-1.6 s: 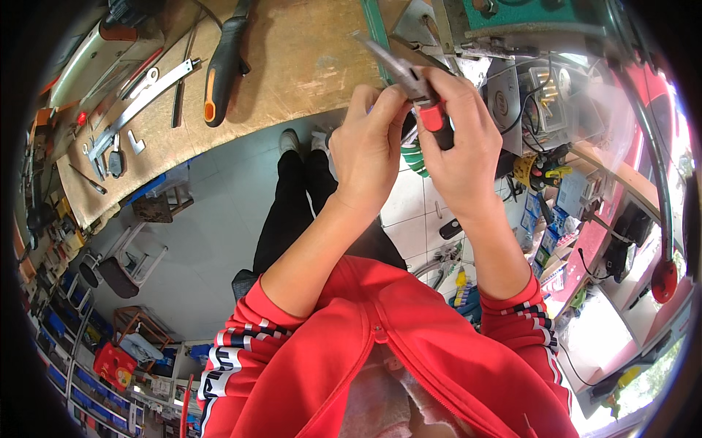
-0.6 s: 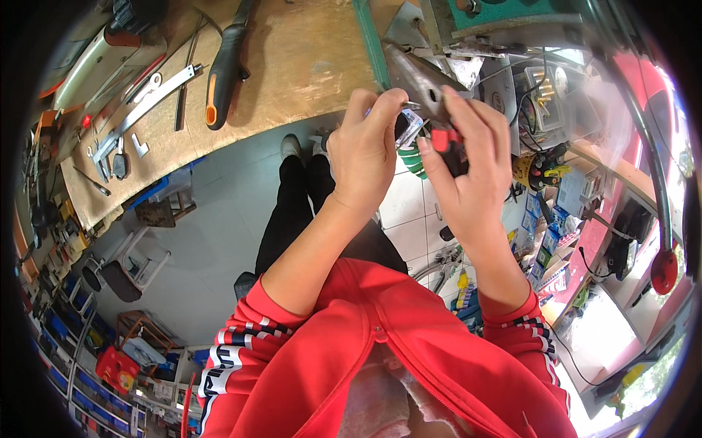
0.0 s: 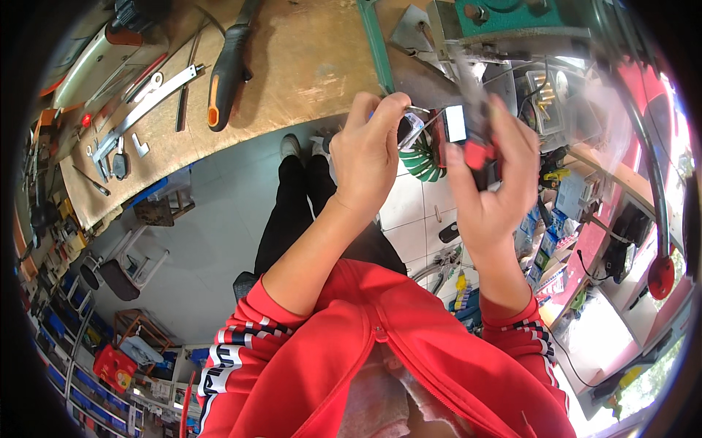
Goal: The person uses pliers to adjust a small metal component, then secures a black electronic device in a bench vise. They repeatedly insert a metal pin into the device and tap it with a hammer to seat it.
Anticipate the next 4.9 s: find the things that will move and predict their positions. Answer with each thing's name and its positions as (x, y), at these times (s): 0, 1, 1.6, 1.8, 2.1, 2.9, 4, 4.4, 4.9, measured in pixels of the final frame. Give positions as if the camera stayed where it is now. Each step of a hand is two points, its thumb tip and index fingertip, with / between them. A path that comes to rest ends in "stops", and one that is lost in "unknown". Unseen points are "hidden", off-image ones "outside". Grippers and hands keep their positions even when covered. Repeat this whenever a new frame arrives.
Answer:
red and black needle-nose pliers: (478, 134) (453, 122) (445, 170) (444, 171) (448, 173) (461, 172) (442, 129) (483, 139) (475, 137)
black flip car key fob: (403, 127) (401, 127) (228, 164) (238, 172) (280, 169) (378, 119) (406, 129) (410, 130) (405, 126)
long thin metal pin punch: (417, 108) (415, 105) (187, 91) (189, 95) (229, 92) (365, 95) (415, 111) stops
left hand: (396, 113)/(404, 102) (397, 111)/(403, 100) (211, 119)/(206, 69) (207, 115)/(213, 78) (232, 99)/(265, 88) (364, 104)/(370, 98) (400, 112)/(404, 102) (399, 114)/(405, 108) (397, 113)/(404, 101)
right hand: (445, 142)/(487, 97) (426, 147)/(457, 99) (409, 190)/(447, 143) (410, 190)/(447, 144) (414, 191)/(449, 144) (439, 185)/(465, 156) (428, 154)/(458, 102) (442, 155)/(496, 115) (435, 155)/(477, 115)

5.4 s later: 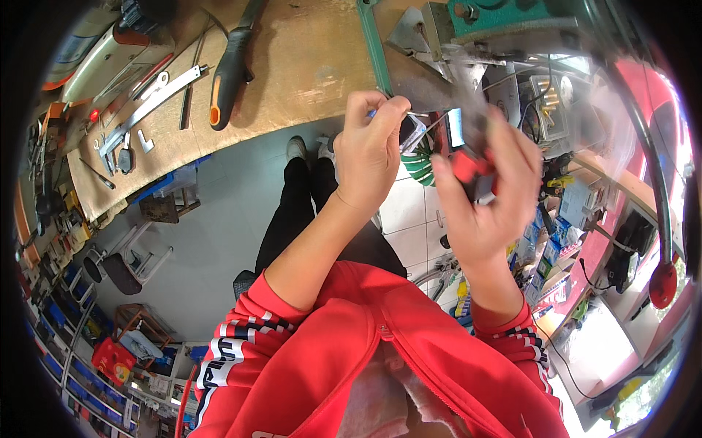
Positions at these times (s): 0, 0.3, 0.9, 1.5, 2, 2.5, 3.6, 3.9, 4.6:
red and black needle-nose pliers: (472, 142) (488, 152) (431, 125) (360, 89) (278, 6) stops
black flip car key fob: (406, 129) (407, 129) (409, 131) (247, 179) (179, 259) (203, 267) (35, 245) (29, 231) hidden
long thin metal pin punch: (416, 114) (418, 115) (336, 109) (217, 120) (132, 194) (123, 199) hidden hidden hidden
left hand: (393, 117)/(404, 106) (394, 116)/(404, 104) (397, 119)/(405, 107) (225, 142)/(229, 114) (135, 204)/(150, 192) (151, 218)/(173, 165) unknown
right hand: (433, 151)/(485, 110) (432, 156)/(488, 119) (418, 149)/(449, 103) (361, 103)/(376, 68) (276, 28)/outside (123, 235)/(105, 203) unknown

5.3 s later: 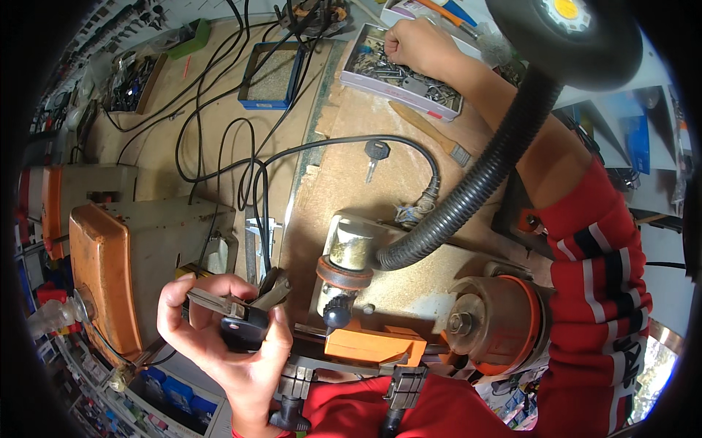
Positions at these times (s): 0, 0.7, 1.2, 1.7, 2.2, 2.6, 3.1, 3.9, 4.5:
black flip car key fob: (244, 326) (246, 326) (247, 325) (248, 323) (208, 349) (194, 338) (186, 356) outside outside
small metal retaining pin: hidden hidden hidden hidden hidden (647, 231) (620, 397) outside outside
left hand: (284, 307)/(181, 272) (288, 309)/(185, 270) (291, 310)/(189, 268) (290, 307)/(189, 265) (242, 325)/(142, 293) (217, 316)/(138, 295) (210, 338)/(132, 319) outside outside
right hand: (395, 52)/(395, 53) (400, 59)/(400, 57) (395, 49)/(398, 50) (401, 44)/(398, 43) (499, 45)/(479, 38) (655, 251)/(652, 191) (612, 407)/(650, 369) outside outside

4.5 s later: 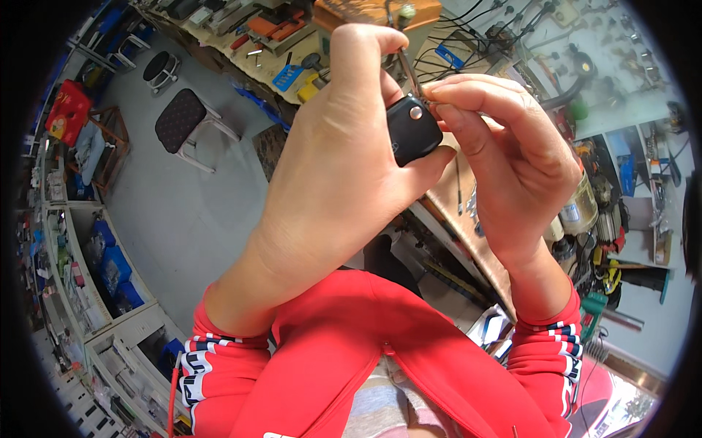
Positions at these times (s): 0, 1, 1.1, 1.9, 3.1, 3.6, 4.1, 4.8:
black flip car key fob: (411, 127) (269, 198) (277, 198) (507, 313) (534, 329) (536, 329) (536, 329) (529, 335)
small metal retaining pin: (428, 101) (258, 185) (269, 185) (523, 319) hidden hidden hidden hidden
left hand: (435, 150)/(406, 44) (293, 218)/(250, 146) (302, 218)/(261, 143) (511, 336)/(517, 290) (533, 340)/(539, 317) (537, 339)/(540, 318) (537, 340)/(541, 316) (525, 343)/(538, 321)
right hand: (450, 112)/(445, 89) (270, 192)/(260, 178) (282, 192)/(273, 177) (520, 328)/(528, 318) (535, 337)/(550, 330) (540, 337)/(544, 330) (543, 338)/(545, 331) (535, 332)/(537, 331)

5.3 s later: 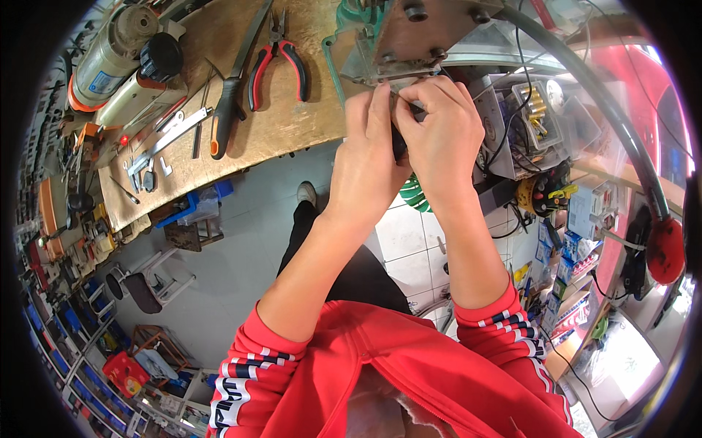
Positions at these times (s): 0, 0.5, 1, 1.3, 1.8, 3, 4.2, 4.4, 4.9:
black flip car key fob: (398, 131) (397, 125) (393, 129) (393, 125) (399, 118) (397, 112) (380, 119) (380, 122) (377, 129)
left hand: (402, 151)/(381, 83) (391, 132)/(374, 80) (393, 135)/(386, 75) (398, 135)/(390, 79) (405, 131)/(389, 81) (406, 127)/(382, 81) (383, 137)/(372, 89) stops
right hand: (401, 100)/(407, 102) (393, 93)/(399, 91) (392, 93)/(400, 87) (401, 95)/(403, 88) (439, 115)/(440, 103) (417, 130)/(428, 85) (416, 124)/(431, 82) (421, 115)/(433, 91) (385, 100)/(394, 91)

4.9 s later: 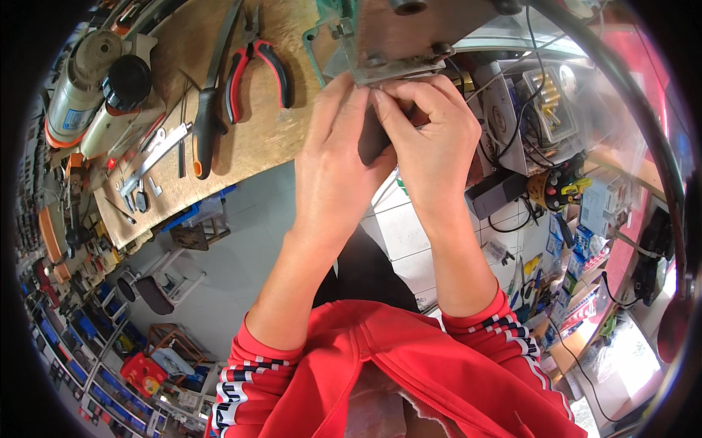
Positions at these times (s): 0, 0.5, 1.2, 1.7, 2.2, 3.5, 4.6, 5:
black flip car key fob: (373, 134) (379, 128) (393, 129) (380, 126) (347, 160) (374, 152) (396, 112) (415, 109)
left hand: (386, 143)/(367, 83) (388, 146)/(367, 86) (400, 147)/(380, 84) (381, 150)/(377, 87) (363, 176)/(339, 123) (383, 167)/(366, 104) (412, 130)/(391, 70) (424, 124)/(396, 69)
right hand: (381, 99)/(390, 89) (420, 115)/(434, 115) (444, 79)/(446, 83) (449, 80)/(445, 85) (482, 63)/(475, 69) (480, 89)/(479, 87) (434, 94)/(441, 42) (442, 98)/(443, 50)

